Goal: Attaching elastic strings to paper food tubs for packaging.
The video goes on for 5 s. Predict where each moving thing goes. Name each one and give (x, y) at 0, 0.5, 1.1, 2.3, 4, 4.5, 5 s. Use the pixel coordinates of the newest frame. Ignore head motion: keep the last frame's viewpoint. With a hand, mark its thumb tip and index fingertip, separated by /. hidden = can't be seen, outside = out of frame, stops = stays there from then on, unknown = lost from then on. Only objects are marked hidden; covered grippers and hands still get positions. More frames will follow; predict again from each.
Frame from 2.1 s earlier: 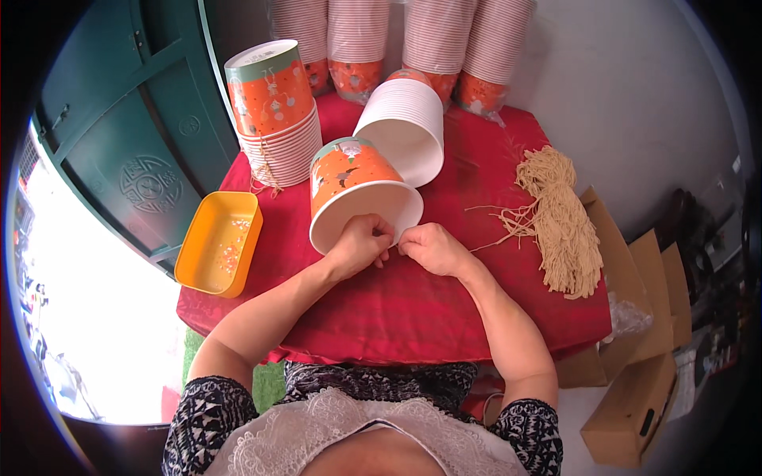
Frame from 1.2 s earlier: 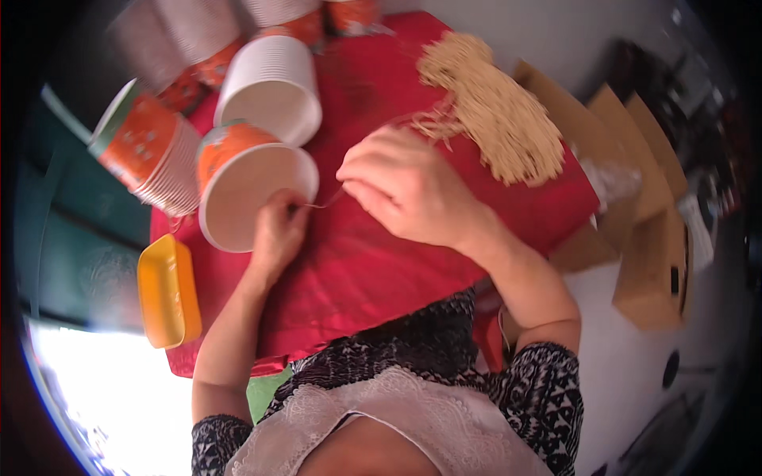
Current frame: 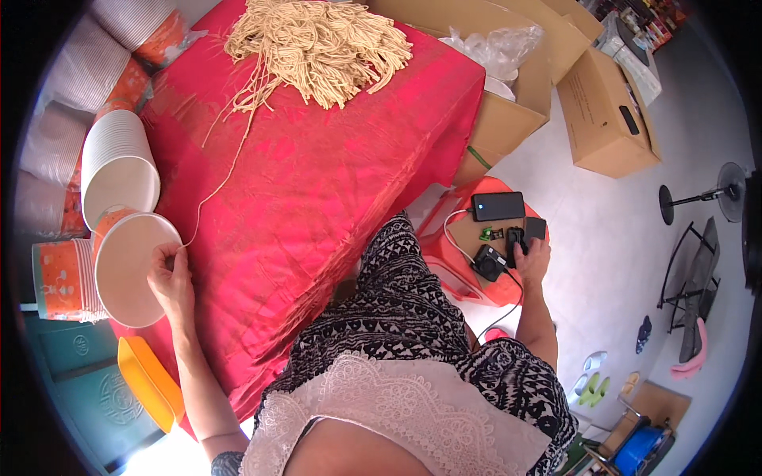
tan twine string: (223, 184) (223, 183) (224, 183) (218, 187) (250, 164) (210, 169) (205, 174)
right hand: (519, 246)/(531, 241) (515, 244)/(517, 237) (519, 243)/(549, 234) (560, 229)/(575, 238) (142, 267)/(146, 258) (177, 234)/(168, 232) (180, 242)/(176, 240)

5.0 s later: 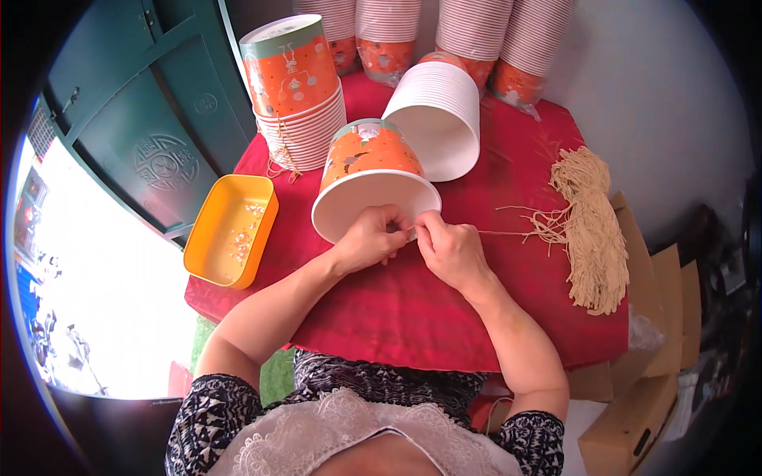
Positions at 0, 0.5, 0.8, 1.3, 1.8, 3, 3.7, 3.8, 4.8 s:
orange printed paper tub: (374, 181) (375, 174) (388, 179) (402, 176) (396, 174) (410, 181) (385, 176) stops
tan twine string: (493, 233) (481, 221) (497, 237) hidden hidden hidden (495, 235) (494, 237) (391, 306)
left hand: (411, 234)/(406, 235) (412, 224)/(408, 231) (425, 231)/(428, 231) (440, 227)/(453, 215) (441, 227)/(433, 232) (442, 242)/(454, 233) (417, 240)/(422, 229) (416, 240)/(420, 230) (408, 241)/(416, 231)
right hand: (420, 229)/(423, 226) (430, 228)/(420, 219) (438, 239)/(426, 217) (436, 232)/(429, 209) (439, 235)/(429, 222) (443, 247)/(435, 236) (428, 246)/(416, 235) (423, 256)/(411, 247) (428, 226)/(426, 222)

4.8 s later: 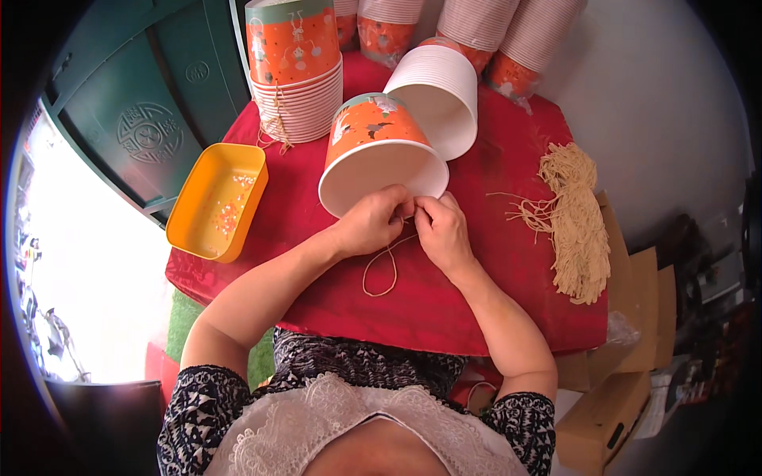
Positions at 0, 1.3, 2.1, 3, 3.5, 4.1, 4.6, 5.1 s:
tan twine string: (379, 286) (379, 287) (378, 274) (378, 276) (378, 278) (387, 264) (449, 208) (472, 207)
left hand: (398, 220)/(407, 211) (396, 209)/(395, 202) (384, 205)/(381, 203) (397, 217)/(401, 211) (399, 217)/(401, 210) (399, 210)/(399, 208) stops
right hand: (419, 206)/(417, 202) (412, 211)/(411, 200) (416, 229)/(418, 226) (417, 218)/(415, 215) (412, 216)/(415, 215) (422, 215)/(424, 212) (482, 182)/(496, 182) (409, 214)/(414, 202)

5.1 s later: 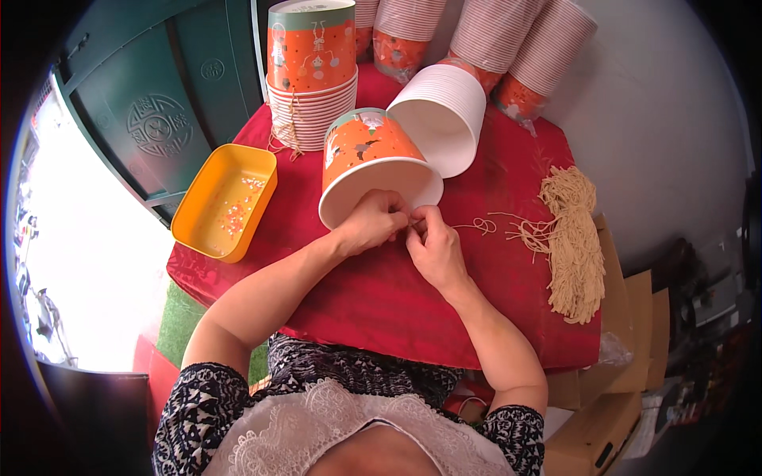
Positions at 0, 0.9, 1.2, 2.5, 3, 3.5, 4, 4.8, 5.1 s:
left hand: (405, 218)/(404, 224) (402, 213)/(402, 213) (399, 226)/(402, 215) (399, 227)/(401, 225) (399, 229)/(401, 227) (400, 228)/(400, 226) (396, 232)/(398, 229) (392, 223)/(394, 225) (393, 218)/(391, 221)

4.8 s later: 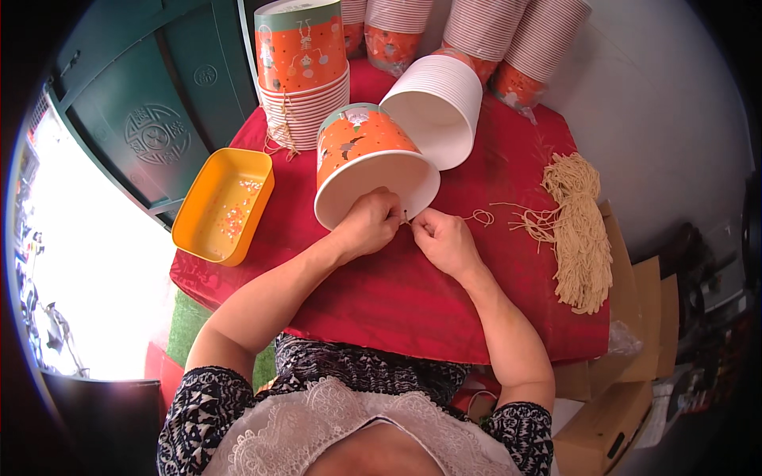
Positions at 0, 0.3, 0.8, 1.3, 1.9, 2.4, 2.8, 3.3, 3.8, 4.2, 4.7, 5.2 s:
orange printed paper tub: (373, 163) (375, 163) (377, 162) (376, 163) (374, 164) (377, 163) (376, 163) (372, 165) (416, 187) (415, 177) (370, 111) (379, 111)
tan twine string: (476, 217) (478, 218) (478, 217) (480, 217) (479, 217) (481, 217) (482, 217) (483, 217) (528, 213) (523, 210) (430, 163) (434, 161)
left hand: (394, 218)/(396, 220) (394, 213)/(393, 216) (394, 211)/(393, 213) (397, 219)/(395, 220) (394, 211)/(391, 212) (400, 218)/(398, 219) (397, 213)/(394, 214) (404, 218)/(399, 217) (420, 247)/(409, 193) (364, 190)/(352, 156) (340, 162)/(353, 159) (342, 163)/(355, 162)
right hand: (418, 225)/(419, 225) (422, 228)/(418, 225) (424, 228)/(418, 228) (426, 212)/(433, 220) (420, 220)/(423, 223) (425, 213)/(428, 219) (421, 218)/(422, 220) (421, 211)/(424, 215) (480, 187)/(485, 183) (476, 188)/(482, 180) (445, 202)/(447, 198) (449, 199)/(449, 193)

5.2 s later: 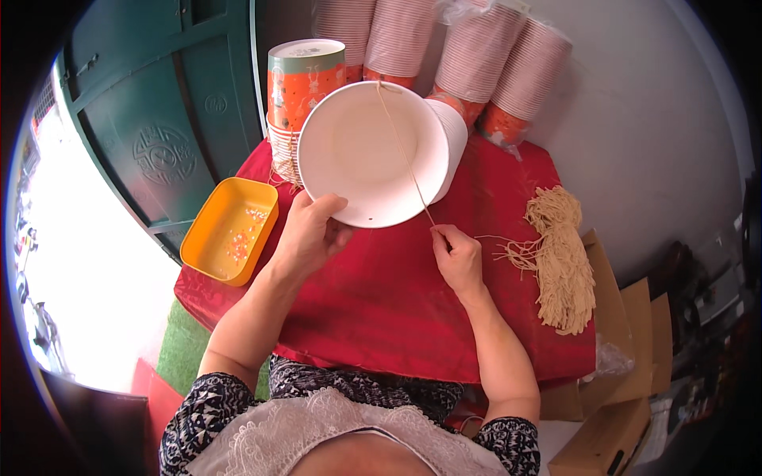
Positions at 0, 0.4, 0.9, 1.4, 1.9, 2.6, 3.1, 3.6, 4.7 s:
orange printed paper tub: (373, 155) (359, 206) (358, 229) (358, 229) (358, 229) (361, 241) (361, 246) (360, 244) (377, 190)
tan twine string: (421, 199) (423, 223) (426, 241) (418, 251) (398, 262) (434, 228) (413, 221) (414, 220) (434, 204)
left hand: (340, 199)/(351, 199) (314, 236)/(327, 243) (318, 268)/(335, 283) (385, 309)/(382, 306) (361, 318)/(356, 310) (343, 278)/(340, 272) (362, 260)/(370, 259) (379, 277)/(392, 269) (376, 258)/(369, 255)
right hand: (435, 233)/(435, 228) (419, 266)/(417, 274) (444, 255)/(430, 265) (435, 268)/(419, 278) (377, 314)/(381, 302) (464, 263)/(467, 266) (407, 299)/(411, 300) (400, 291)/(406, 294) (399, 259)/(407, 265)

